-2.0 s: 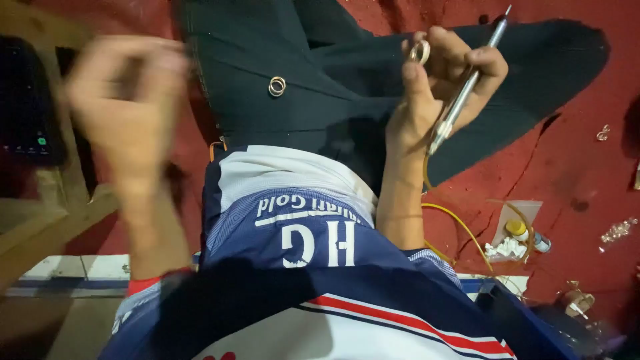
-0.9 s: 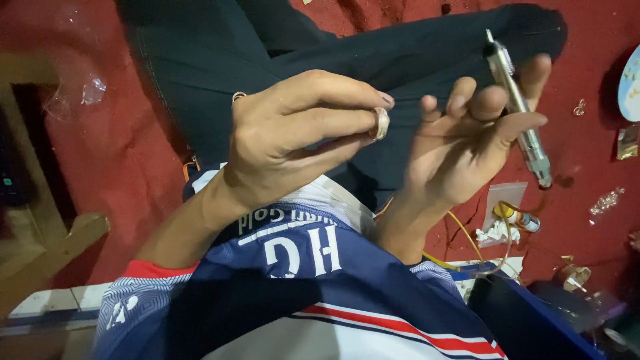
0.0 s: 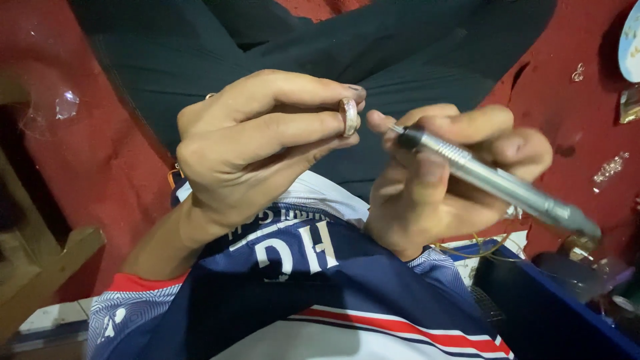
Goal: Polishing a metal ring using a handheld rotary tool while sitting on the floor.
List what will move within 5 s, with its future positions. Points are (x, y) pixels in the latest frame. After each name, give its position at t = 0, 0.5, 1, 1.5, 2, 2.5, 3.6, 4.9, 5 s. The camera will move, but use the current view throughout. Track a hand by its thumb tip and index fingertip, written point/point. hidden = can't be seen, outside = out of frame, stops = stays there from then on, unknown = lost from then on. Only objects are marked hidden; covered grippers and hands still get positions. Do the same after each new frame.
gold metal ring: (350, 117) (346, 114) (343, 111) (343, 109) (347, 107) (347, 103) (342, 97) (342, 90) (340, 90)
silver handheld rotary tool: (495, 182) (468, 217) (464, 213) (465, 214) (474, 219) (473, 213) (463, 208) (451, 206) (448, 206)
left hand: (366, 134)/(351, 122) (360, 125)/(354, 117) (352, 118)/(348, 116) (356, 123)/(351, 116) (358, 122)/(355, 116) (363, 119)/(352, 113) (353, 107)/(347, 103) (350, 96)/(344, 96) (348, 96)/(344, 92)
right hand: (436, 151)/(494, 143) (381, 169)/(453, 181) (382, 165)/(450, 180) (381, 163)/(450, 177) (388, 161)/(458, 177) (386, 154)/(454, 172) (376, 148)/(439, 165) (366, 145)/(431, 163) (368, 141)/(428, 161)

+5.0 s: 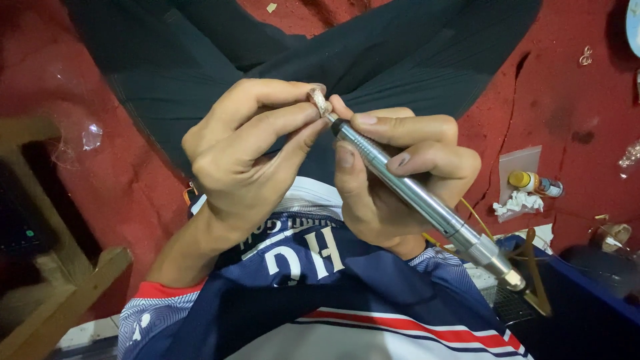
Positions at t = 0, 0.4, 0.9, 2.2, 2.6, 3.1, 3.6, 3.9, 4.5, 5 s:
silver handheld rotary tool: (423, 202) (416, 202) (418, 201) (418, 202) (412, 205) (412, 205) (413, 207) (413, 206) (410, 203) (405, 202)
left hand: (327, 107)/(321, 104) (323, 105)/(320, 103) (326, 103)/(323, 101) (333, 106)/(324, 105) (329, 112)/(324, 106) (332, 113)/(324, 107) (333, 112)/(327, 106) (330, 105)/(325, 99) (326, 102)/(325, 102) (314, 104)/(324, 99)

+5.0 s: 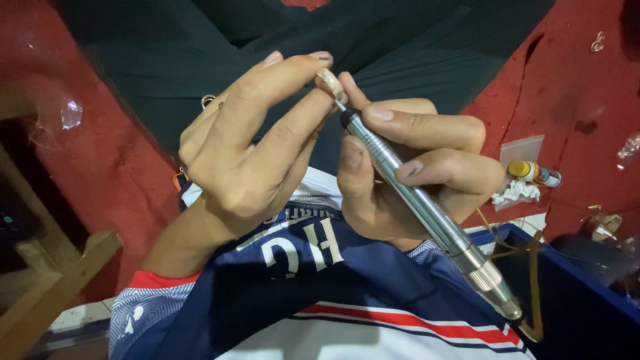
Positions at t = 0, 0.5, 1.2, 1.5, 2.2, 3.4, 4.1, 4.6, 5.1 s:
gold metal ring: (329, 84) (330, 81) (327, 68) (321, 76) (335, 110) (347, 116) (344, 111) (341, 109) (339, 104)
silver handheld rotary tool: (426, 208) (428, 208) (432, 201) (435, 215) (457, 268) (470, 258) (462, 257) (453, 252) (446, 246)
left hand: (322, 90)/(334, 83) (331, 86)/(335, 84) (336, 76)/(332, 78) (336, 90)/(332, 83) (324, 117)/(342, 104) (338, 113)/(347, 113) (338, 110)/(344, 109) (338, 114)/(344, 104) (334, 108)/(337, 101)
right hand: (352, 148)/(413, 163) (355, 148)/(417, 165) (352, 130)/(415, 151) (353, 139)/(414, 165) (363, 185)/(438, 213) (383, 175)/(456, 205) (375, 177)/(448, 204) (371, 177)/(437, 200) (365, 170)/(431, 194)

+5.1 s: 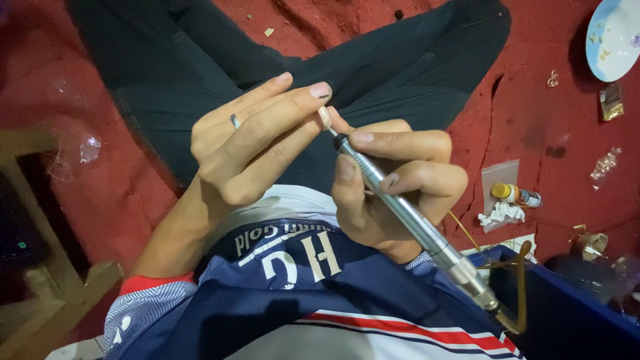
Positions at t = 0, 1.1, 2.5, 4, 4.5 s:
gold metal ring: (325, 117) (324, 109) (323, 105) (317, 102) (315, 103)
silver handheld rotary tool: (411, 218) (402, 214) (400, 205) (386, 198) (388, 196)
right hand: (345, 163)/(396, 178) (338, 161)/(386, 175) (344, 152)/(389, 170) (332, 148)/(376, 163) (333, 145)/(375, 159)

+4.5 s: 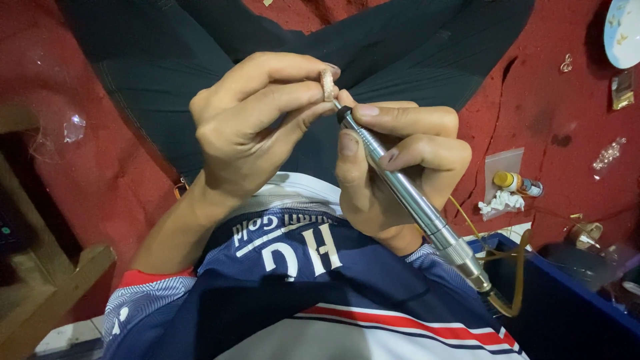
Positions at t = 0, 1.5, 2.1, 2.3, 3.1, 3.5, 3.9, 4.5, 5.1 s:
gold metal ring: (327, 85) (328, 76) (337, 88) (337, 87) (339, 85) stops
silver handheld rotary tool: (409, 195) (477, 126) (461, 167) (461, 167) (458, 166) stops
left hand: (337, 98)/(333, 92) (338, 83)/(332, 81) (343, 95)/(344, 88) (345, 96)/(346, 86) (345, 96)/(346, 87) (339, 95)/(346, 85) (342, 91)/(347, 85) (345, 91)/(343, 89) (347, 88)/(345, 90)
right hand: (347, 135)/(396, 153) (410, 100)/(451, 86) (373, 118)/(442, 133) (373, 116)/(434, 133) (370, 111)/(427, 130) (365, 113)/(416, 125) (372, 110)/(419, 125) (368, 113)/(415, 129) (370, 114)/(408, 128)

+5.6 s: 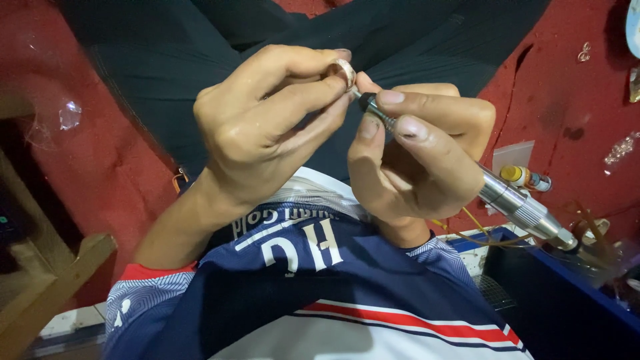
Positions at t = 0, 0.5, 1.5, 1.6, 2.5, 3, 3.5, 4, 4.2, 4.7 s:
silver handheld rotary tool: (464, 170) (463, 165) (463, 163) (466, 165) (467, 166) (463, 161) stops
left hand: (350, 79)/(347, 84) (354, 83)/(350, 84) (352, 82)/(353, 86) (353, 82)/(355, 86) (353, 81)/(355, 78) (353, 84)/(353, 80) (353, 88)/(354, 84) (359, 90)/(362, 80) stops
right hand: (371, 107)/(413, 126) (374, 103)/(414, 118) (373, 104)/(415, 122) (377, 102)/(421, 119) (376, 104)/(417, 120) (378, 105)/(415, 120) (379, 103)/(413, 117) stops

